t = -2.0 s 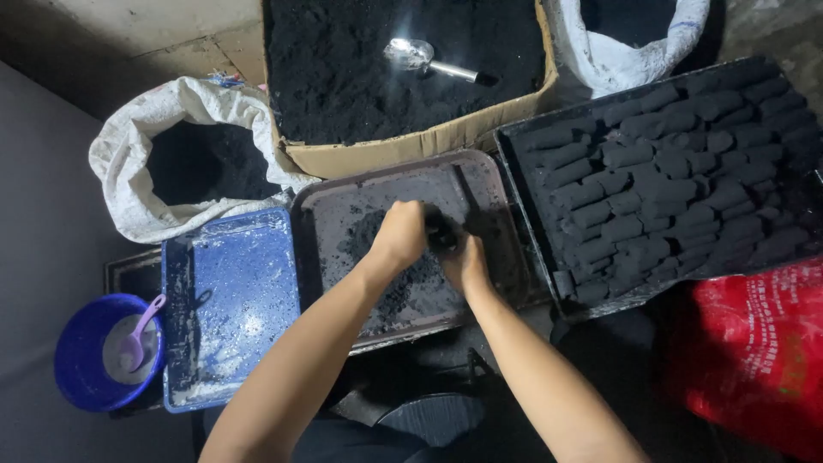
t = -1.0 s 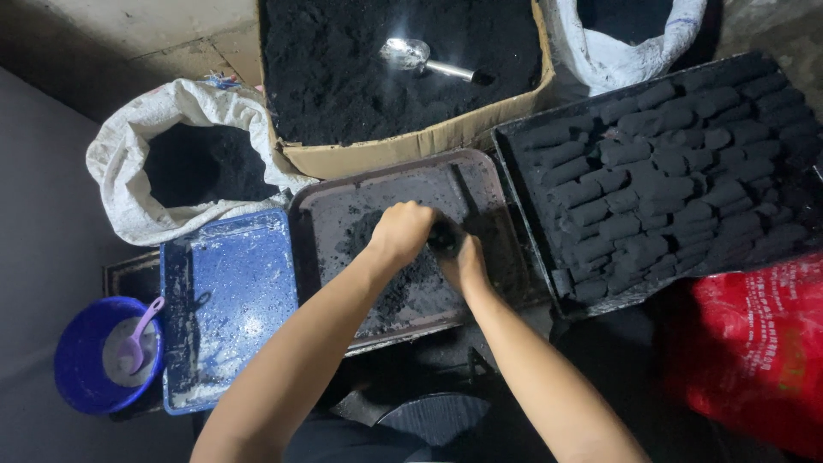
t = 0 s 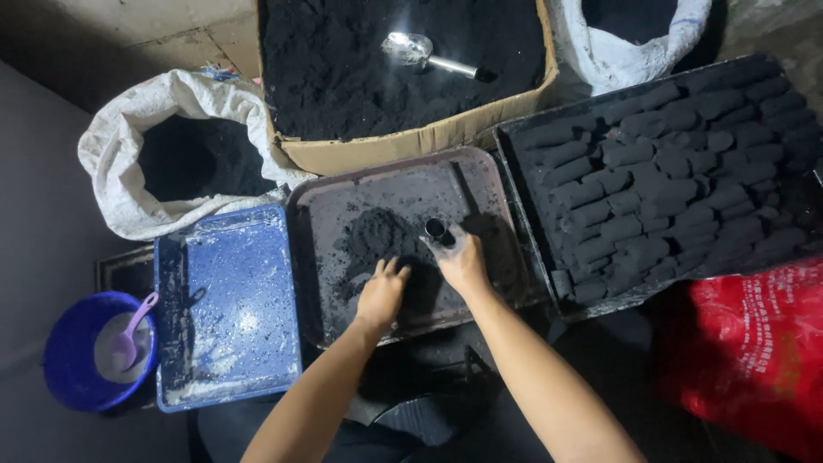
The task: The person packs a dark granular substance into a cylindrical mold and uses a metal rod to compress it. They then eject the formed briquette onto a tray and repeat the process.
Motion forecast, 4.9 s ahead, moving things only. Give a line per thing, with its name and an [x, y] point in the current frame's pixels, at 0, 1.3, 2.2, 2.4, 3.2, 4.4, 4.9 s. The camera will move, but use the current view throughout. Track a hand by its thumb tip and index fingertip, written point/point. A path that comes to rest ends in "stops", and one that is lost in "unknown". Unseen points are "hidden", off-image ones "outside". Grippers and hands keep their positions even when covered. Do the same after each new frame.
left hand: [395, 282]/[407, 270] [424, 232]/[434, 230] [405, 270]/[416, 260] [395, 258]/[405, 245] [424, 227]/[437, 219] [394, 297]/[409, 278] [388, 252]/[401, 240]

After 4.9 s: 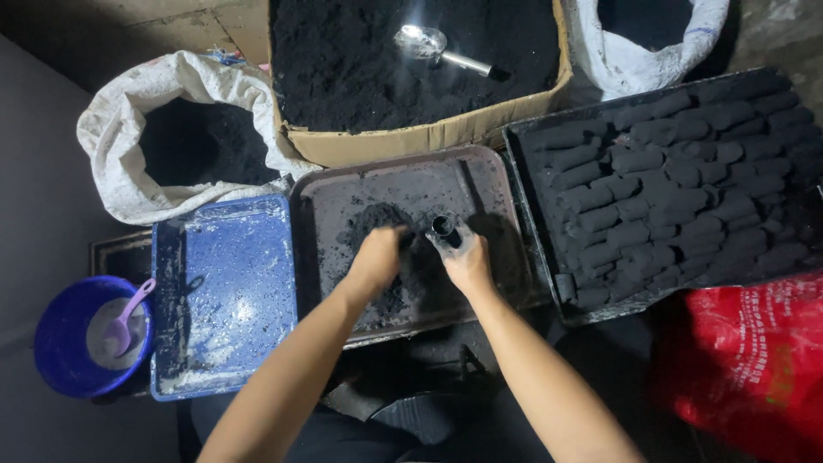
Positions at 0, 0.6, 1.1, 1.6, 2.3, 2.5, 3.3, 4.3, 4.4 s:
left hand: [393, 250]/[407, 239] [429, 223]/[438, 222] [443, 234]/[441, 239] [417, 300]/[375, 270] [382, 252]/[391, 239] [408, 228]/[424, 223] [432, 224]/[441, 222] [432, 217]/[433, 217] [434, 212]/[433, 213]

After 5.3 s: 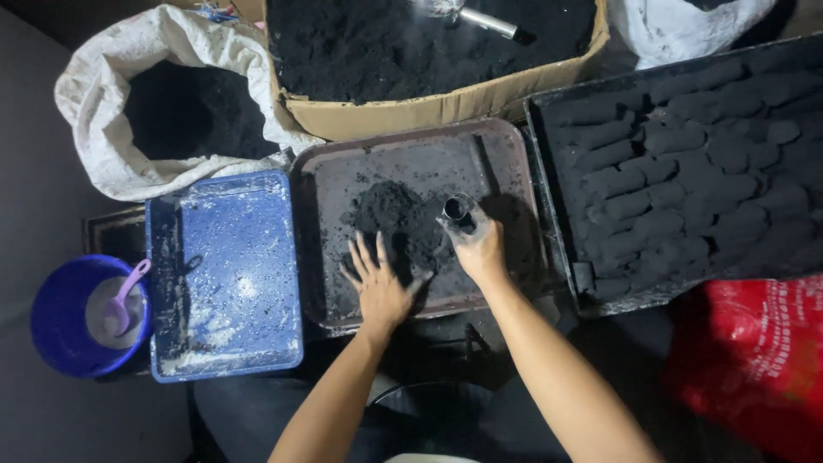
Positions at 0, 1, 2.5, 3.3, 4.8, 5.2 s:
left hand: [423, 283]/[378, 233] [405, 215]/[410, 209] [431, 253]/[443, 204] [402, 230]/[416, 222] [447, 229]/[454, 208] [445, 233]/[447, 217]

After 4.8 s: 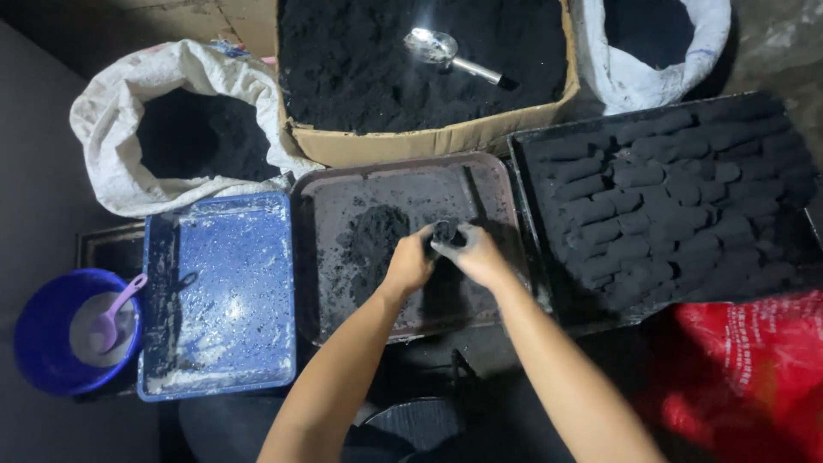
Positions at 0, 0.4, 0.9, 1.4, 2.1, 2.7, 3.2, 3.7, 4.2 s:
cylindrical metal mold: [445, 235] [439, 240] [439, 240] [442, 240] [425, 275] stops
long dark metal rod: [478, 219] [478, 219] [478, 219] [478, 219] [478, 219] [478, 219] [503, 255] [534, 282] [481, 267]
left hand: [438, 249]/[445, 230] [436, 253]/[438, 239] [437, 254]/[436, 235] [440, 249]/[442, 222] [425, 283]/[429, 260] [437, 280]/[440, 269] [439, 280]/[437, 263] [430, 275]/[432, 276] [437, 276]/[433, 262]
right hand: [433, 243]/[442, 238] [429, 238]/[445, 231] [454, 231]/[458, 223] [450, 230]/[451, 223] [484, 300]/[484, 293] [491, 295]/[484, 294] [478, 251]/[471, 258] [575, 238]/[569, 304] [477, 227]/[494, 287]

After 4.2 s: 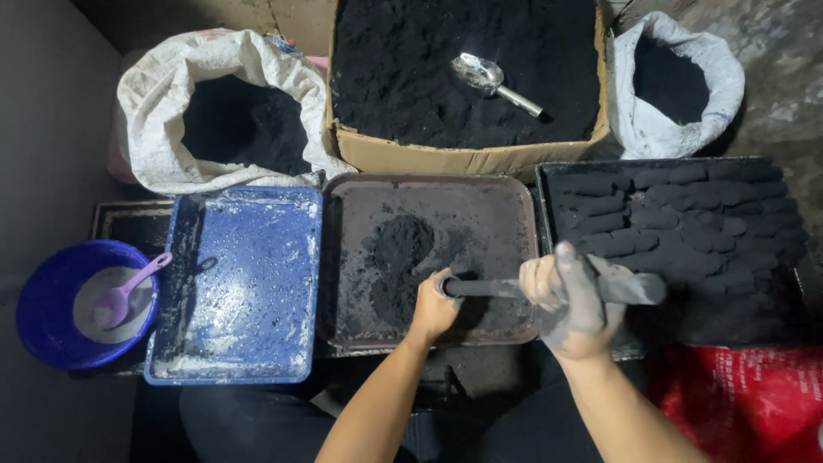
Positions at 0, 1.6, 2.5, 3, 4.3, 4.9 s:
long dark metal rod: [547, 288] [492, 266] [524, 268] [593, 272] [521, 245] [499, 205]
left hand: [463, 293]/[459, 278] [463, 277]/[458, 279] [467, 288]/[461, 289] [476, 286]/[468, 286] [470, 277]/[463, 280] [467, 279]/[459, 281]
right hand: [556, 251]/[562, 308] [474, 274]/[479, 267] [515, 228]/[525, 284] [644, 245]/[633, 302] [507, 231]/[519, 257] [496, 203]/[512, 234]

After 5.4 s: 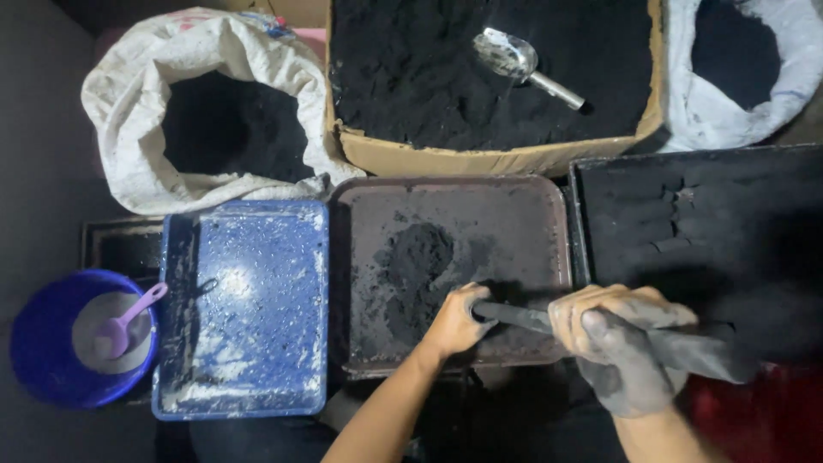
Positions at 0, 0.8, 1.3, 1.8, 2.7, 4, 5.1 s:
long dark metal rod: [598, 334] [560, 310] [522, 316] [561, 363] [579, 338] [581, 390] [563, 310]
right hand: [579, 316]/[610, 353] [530, 302]/[554, 342] [537, 340]/[558, 356] [551, 339]/[570, 352] [557, 318]/[569, 356] [571, 359]/[591, 390] [543, 311]/[563, 338]

